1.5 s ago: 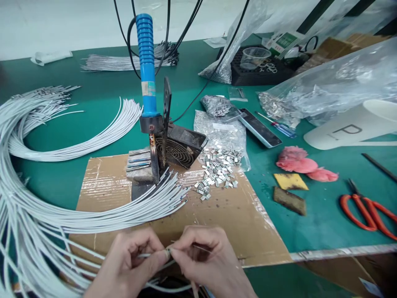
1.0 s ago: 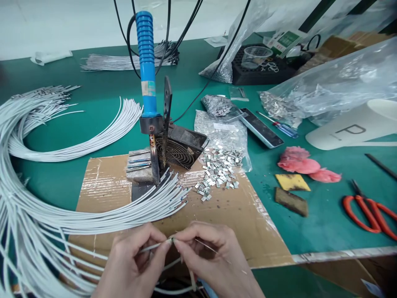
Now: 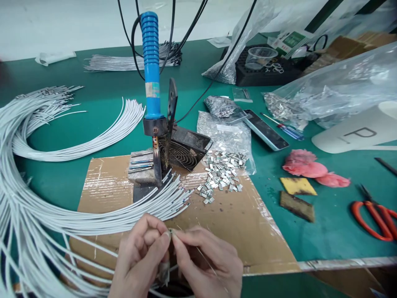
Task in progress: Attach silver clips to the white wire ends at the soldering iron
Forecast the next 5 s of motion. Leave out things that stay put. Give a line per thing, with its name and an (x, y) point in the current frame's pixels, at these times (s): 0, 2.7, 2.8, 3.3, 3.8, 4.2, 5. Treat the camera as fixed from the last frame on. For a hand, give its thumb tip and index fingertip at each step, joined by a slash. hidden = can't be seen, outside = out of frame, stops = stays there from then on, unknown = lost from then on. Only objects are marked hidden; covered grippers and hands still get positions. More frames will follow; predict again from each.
red-handled scissors: (376, 215) outside outside outside outside outside outside
white wire: (164, 237) (127, 289) (127, 289) (138, 286) (153, 284) (160, 261) (156, 271)
thin solder wire: (205, 258) hidden hidden outside hidden hidden outside
left hand: (171, 225)/(165, 240) (136, 276)/(145, 289) (136, 279)/(144, 289) (158, 277)/(156, 287) (163, 283)/outside (159, 260)/(161, 273) (167, 261)/(168, 272)
right hand: (173, 234)/(167, 242) (256, 266)/(268, 288) (207, 271)/(221, 294) (163, 278)/(153, 277) (197, 295)/outside (169, 259)/(162, 260) (187, 260)/outside

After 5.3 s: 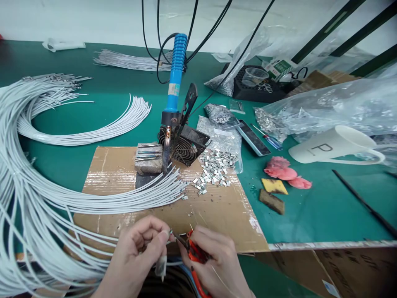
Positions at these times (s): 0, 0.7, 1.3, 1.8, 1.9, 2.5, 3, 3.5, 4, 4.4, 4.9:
red-handled scissors: (193, 255) (190, 258) (190, 259) (189, 258) (189, 258) (192, 261) (193, 260) (196, 260) (194, 264) (192, 264) (263, 247)
white wire: (161, 237) (156, 243) (158, 243) (158, 242) (158, 242) (157, 244) (157, 244) (156, 245) (153, 248) (153, 248) (152, 242)
left hand: (175, 225)/(170, 242) (177, 230)/(171, 244) (175, 232)/(171, 245) (176, 232)/(170, 242) (176, 232)/(170, 241) (175, 235)/(175, 240) (176, 235)/(175, 241) (178, 233)/(170, 245) (173, 238)/(168, 254) (169, 238)/(168, 254) (158, 236)/(158, 249)
right hand: (185, 242)/(199, 265) (176, 245)/(198, 262) (177, 249)/(199, 264) (174, 247)/(196, 262) (175, 246)/(197, 262) (176, 246)/(199, 265) (180, 250)/(199, 267) (186, 247)/(204, 262) (185, 256)/(203, 266) (182, 257)/(200, 270) (235, 216)/(252, 252)

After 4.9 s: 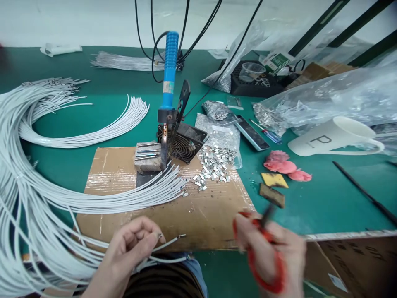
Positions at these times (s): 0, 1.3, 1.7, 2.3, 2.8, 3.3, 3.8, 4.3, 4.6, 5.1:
red-handled scissors: (262, 240) (191, 254) (189, 257) (191, 257) (190, 257) (183, 260) (189, 256) stops
white wire: (153, 238) (154, 242) (153, 244) (153, 242) (154, 243) (153, 247) (150, 243) (151, 244) stops
thin solder wire: hidden (216, 278) (214, 280) (217, 280) (215, 279) (199, 282) (211, 276) (210, 278) stops
left hand: (158, 232)/(159, 245) (168, 232)/(164, 247) (170, 235)/(162, 251) (167, 231)/(162, 249) (167, 234)/(163, 248) (171, 234)/(167, 248) (164, 229)/(161, 245) (165, 231)/(162, 245) (166, 234)/(162, 248) (166, 235)/(164, 249)
right hand: (234, 212)/(251, 246) (184, 237)/(195, 262) (186, 242)/(195, 263) (186, 238)/(198, 264) (185, 240)/(196, 264) (180, 240)/(183, 266) (180, 239)/(198, 265) (182, 246)/(198, 265) (184, 248)/(201, 265) (183, 243)/(196, 267)

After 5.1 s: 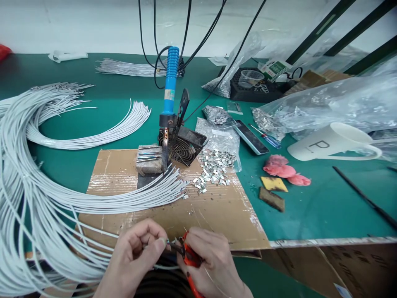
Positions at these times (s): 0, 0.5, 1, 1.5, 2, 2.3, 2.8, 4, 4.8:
red-handled scissors: (189, 258) (184, 259) (188, 256) (186, 255) (188, 256) (188, 256) (239, 243) (186, 251) (261, 219)
white wire: (153, 244) (154, 246) (153, 242) (153, 241) (155, 242) (155, 243) (146, 241) (151, 239) (151, 221)
thin solder wire: (212, 280) (201, 279) (212, 275) (208, 275) (209, 275) (210, 275) hidden (208, 277) hidden
left hand: (167, 233)/(164, 248) (169, 232)/(168, 245) (165, 230)/(162, 247) (166, 229)/(162, 247) (166, 232)/(165, 247) (167, 233)/(165, 248) (161, 229)/(159, 242) (160, 225)/(163, 235) (161, 211)/(160, 221)
right hand: (183, 244)/(196, 267) (181, 236)/(191, 267) (179, 239)/(199, 262) (181, 243)/(198, 264) (183, 246)/(199, 263) (183, 245)/(197, 264) (211, 221)/(217, 252) (181, 238)/(191, 259) unknown

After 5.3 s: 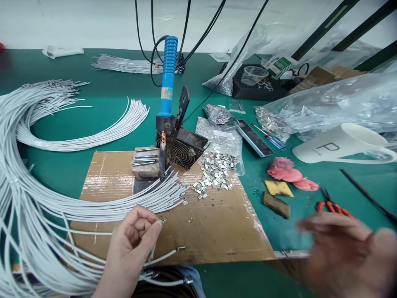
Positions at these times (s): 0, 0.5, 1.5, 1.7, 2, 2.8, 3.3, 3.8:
white wire: (151, 228) (148, 228) (150, 217) (144, 209) (148, 212) (148, 216) (149, 218) (150, 220)
small silver clip: (185, 203) (185, 203) (185, 203) (185, 203) (184, 203) (195, 198) (199, 198) (172, 212)
thin solder wire: hidden hidden (208, 250) (225, 234) (218, 238) (234, 233) (238, 235) (203, 224)
left hand: (161, 216)/(155, 226) (166, 216)/(158, 224) (164, 204)/(158, 218) (159, 196)/(154, 207) (166, 201)/(158, 209) (167, 205)/(160, 213) (168, 210)/(161, 216) (169, 211)/(161, 219)
right hand: (355, 226)/(279, 220) (192, 221)/(176, 242) (179, 213)/(173, 212) (192, 201)/(191, 200) (188, 203)/(188, 210) (200, 198)/(198, 202) (203, 199)/(199, 199) (172, 211)/(173, 216)

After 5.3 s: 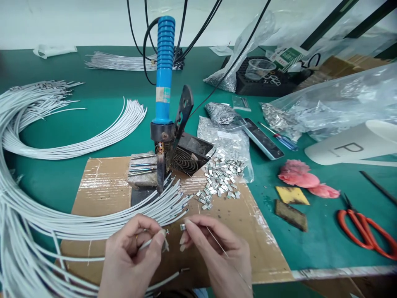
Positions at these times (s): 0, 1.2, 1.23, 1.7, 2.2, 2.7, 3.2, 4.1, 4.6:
white wire: (148, 243) (150, 241) (150, 241) (149, 232) (146, 222) (144, 216) (145, 214) (144, 207) (143, 206)
small silver clip: (183, 227) (171, 233) (172, 233) (170, 224) (166, 212) (163, 204) (162, 201) (162, 195) (162, 195)
thin solder wire: (216, 240) (210, 249) (210, 249) (200, 258) (191, 268) (195, 240) (193, 236) (198, 230) (198, 229)
left hand: (170, 236)/(161, 240) (168, 235)/(161, 244) (168, 235)/(161, 244) (165, 227)/(161, 233) (160, 216)/(156, 223) (159, 208)/(155, 216) (157, 205)/(156, 214) (155, 199)/(155, 205) (155, 195)/(155, 201)
right hand: (186, 221)/(184, 223) (175, 227)/(173, 236) (175, 227)/(173, 236) (198, 219)/(185, 202) (171, 249)/(179, 266) (180, 217)/(182, 232) (178, 214)/(179, 228) (179, 204)/(179, 218) (178, 203)/(179, 217)

